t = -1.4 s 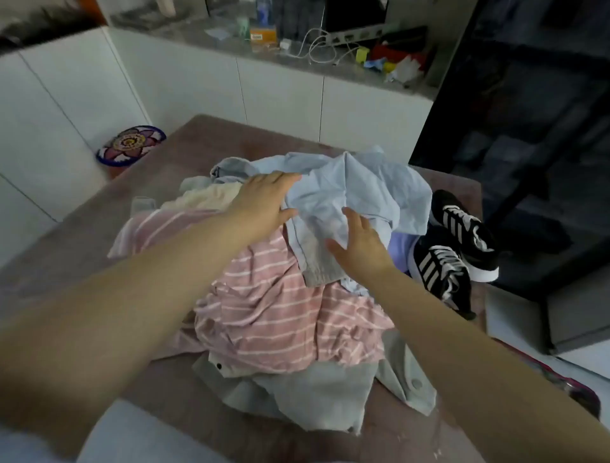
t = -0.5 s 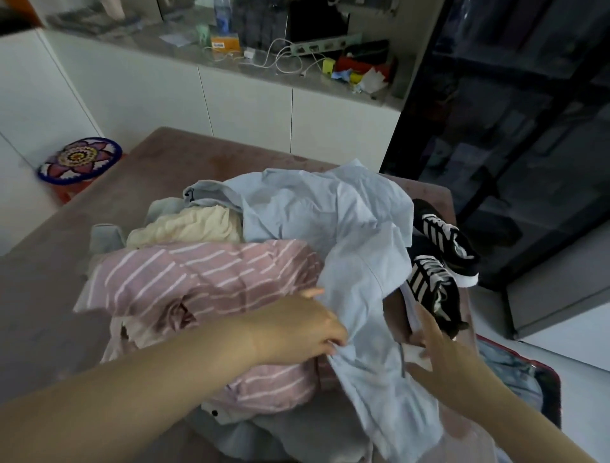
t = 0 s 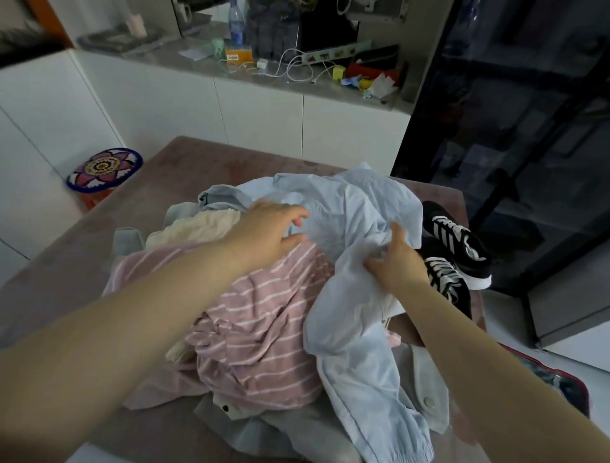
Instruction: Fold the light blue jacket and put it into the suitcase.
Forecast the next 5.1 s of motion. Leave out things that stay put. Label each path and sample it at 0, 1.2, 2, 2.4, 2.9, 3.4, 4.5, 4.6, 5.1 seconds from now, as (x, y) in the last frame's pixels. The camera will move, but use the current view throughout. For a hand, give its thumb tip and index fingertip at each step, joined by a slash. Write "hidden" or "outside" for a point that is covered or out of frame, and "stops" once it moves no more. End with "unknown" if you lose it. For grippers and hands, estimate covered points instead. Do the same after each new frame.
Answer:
light blue jacket: (348, 248) (318, 258) (316, 250) (330, 269) (399, 250) (423, 289) (408, 282) (406, 284) (411, 296)
left hand: (308, 233)/(312, 212) (205, 212)/(202, 208) (232, 235)/(223, 188) (267, 214)/(286, 174) (280, 224)/(275, 162) (315, 240)/(324, 206) (366, 204)/(369, 194) (379, 218)/(384, 202) (378, 261)/(381, 211)
right hand: (368, 255)/(387, 225) (403, 282)/(400, 246) (260, 245)/(274, 216) (280, 235)/(314, 188) (449, 158)/(493, 110) (519, 247)/(553, 236) (398, 321)/(393, 254) (385, 364)/(377, 276) (481, 259)/(493, 272)

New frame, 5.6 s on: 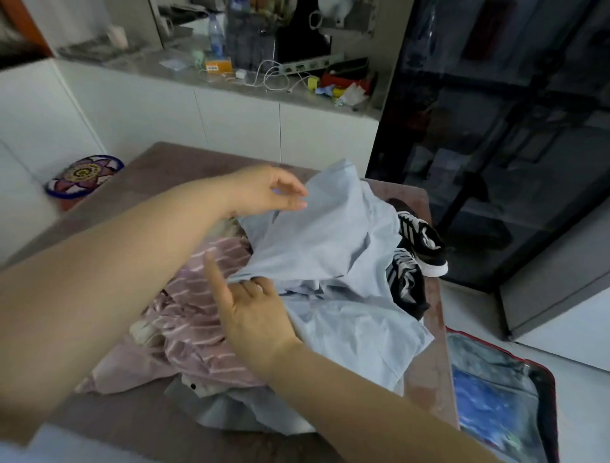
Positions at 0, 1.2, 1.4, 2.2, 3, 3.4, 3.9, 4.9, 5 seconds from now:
light blue jacket: (334, 267) (242, 265) (245, 270) (240, 264) (215, 288) (236, 288) (267, 296) (259, 299) (264, 306)
left hand: (308, 208)/(312, 197) (124, 195)/(118, 182) (213, 205)/(213, 188) (204, 250)/(199, 210) (106, 203)/(104, 203) (138, 219)/(149, 178) (226, 212)/(220, 216) (243, 253)/(244, 256) (283, 268)/(289, 265)
right hand: (233, 309)/(220, 254) (294, 284)/(321, 251) (293, 245)/(314, 219) (289, 188)/(289, 190) (212, 281)/(229, 237) (308, 279)/(297, 261) (415, 307)/(402, 309) (270, 227)/(269, 240) (258, 226)/(263, 246)

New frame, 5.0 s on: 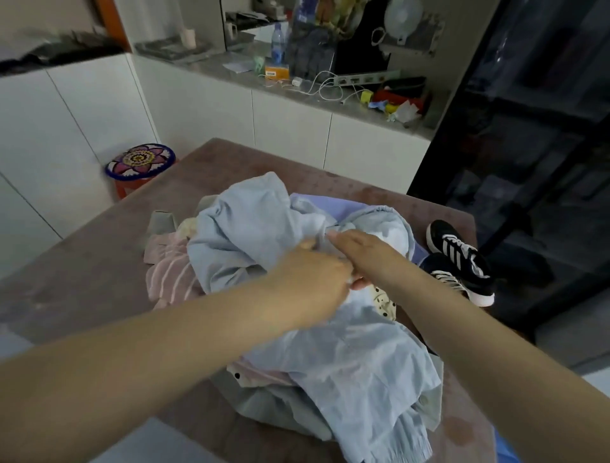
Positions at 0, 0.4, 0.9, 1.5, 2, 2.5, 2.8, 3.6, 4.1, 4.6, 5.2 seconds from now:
light blue jacket: (324, 310) (336, 302) (376, 339) (395, 338) (411, 352) (390, 345) (401, 356) (403, 339) (382, 335) (426, 371) (439, 374)
left hand: (348, 276)/(351, 274) (373, 314)/(376, 285) (359, 301)/(370, 293) (352, 261)/(352, 241) (388, 323)/(389, 283) (351, 296)/(350, 251) (364, 253)/(364, 247) (357, 215)/(356, 222) (308, 263)/(308, 253) (351, 261)/(363, 247) (411, 347)/(401, 315)
right hand: (326, 232)/(328, 252) (407, 271)/(390, 266) (419, 292)/(426, 271) (527, 351)/(558, 325) (493, 361)/(526, 336) (407, 288)/(428, 272) (441, 395)/(414, 382) (442, 389)/(452, 368) (378, 407)/(378, 405) (454, 282)/(463, 264) (504, 352)/(522, 331)

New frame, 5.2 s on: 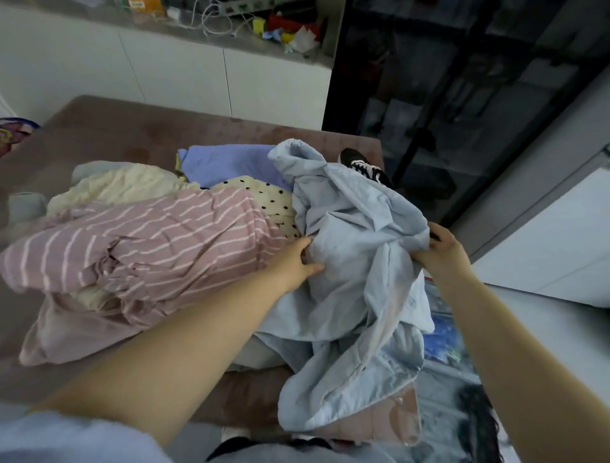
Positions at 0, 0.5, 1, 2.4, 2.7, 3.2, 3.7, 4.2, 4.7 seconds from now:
light blue jacket: (353, 282) (308, 238) (262, 234) (255, 240) (252, 232) (253, 238) (267, 232) (268, 242) (268, 252)
left hand: (326, 265)/(315, 240) (176, 66)/(164, 72) outside (195, 157)/(193, 128) (261, 283)/(278, 223) (236, 286)/(264, 228) (315, 182)/(321, 146) (303, 192)/(309, 190) (304, 213)/(308, 210)
right hand: (400, 247)/(414, 227) (343, 199)/(343, 174) (165, 225)/(167, 200) (333, 209)/(348, 200) (369, 180)/(359, 182) (365, 166)/(391, 156) (323, 185)/(328, 149) (354, 222)/(340, 214) (337, 222)/(342, 206)

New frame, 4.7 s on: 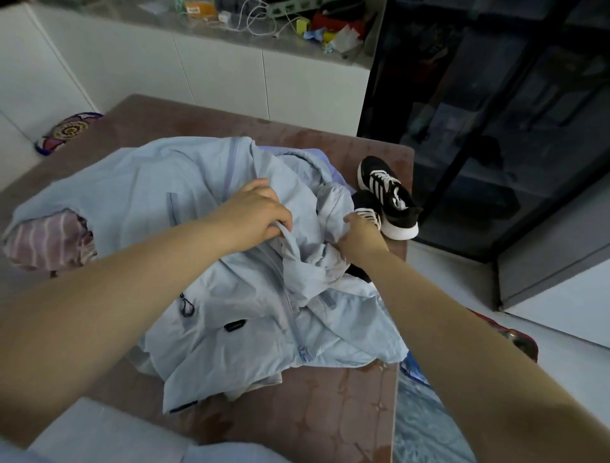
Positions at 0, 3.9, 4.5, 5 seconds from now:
light blue jacket: (248, 263) (241, 248) (218, 258) (198, 235)
left hand: (284, 226)/(292, 223) (216, 162)/(210, 130) (94, 254)/(102, 221) (4, 213)/outside
right hand: (333, 238)/(344, 221) (275, 210)/(276, 185) (210, 332)/(217, 293) (39, 180)/(49, 159)

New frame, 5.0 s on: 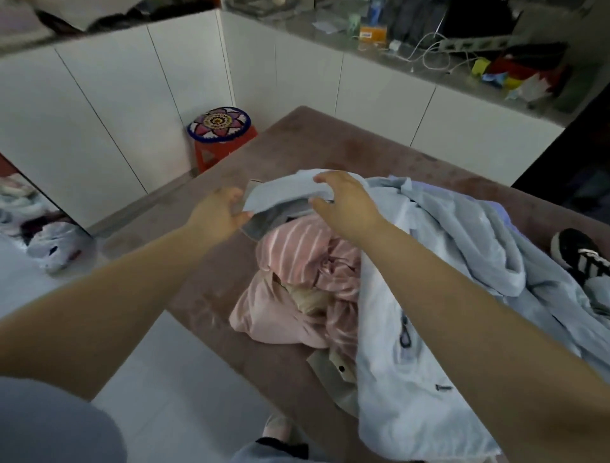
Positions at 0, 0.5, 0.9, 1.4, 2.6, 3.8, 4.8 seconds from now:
light blue jacket: (443, 291) (422, 259) (415, 258) (389, 238) (448, 297) (442, 296) (451, 309)
left hand: (251, 214)/(240, 193) (215, 177)/(218, 174) (184, 175)/(195, 177) (142, 253)/(126, 240) (421, 150)/(417, 130) (332, 190)/(323, 183) (576, 317)/(579, 283)
right hand: (311, 198)/(315, 178) (299, 164)/(295, 166) (302, 184)/(297, 185) (251, 229)/(251, 218) (459, 139)/(473, 116) (447, 299)/(429, 256) outside

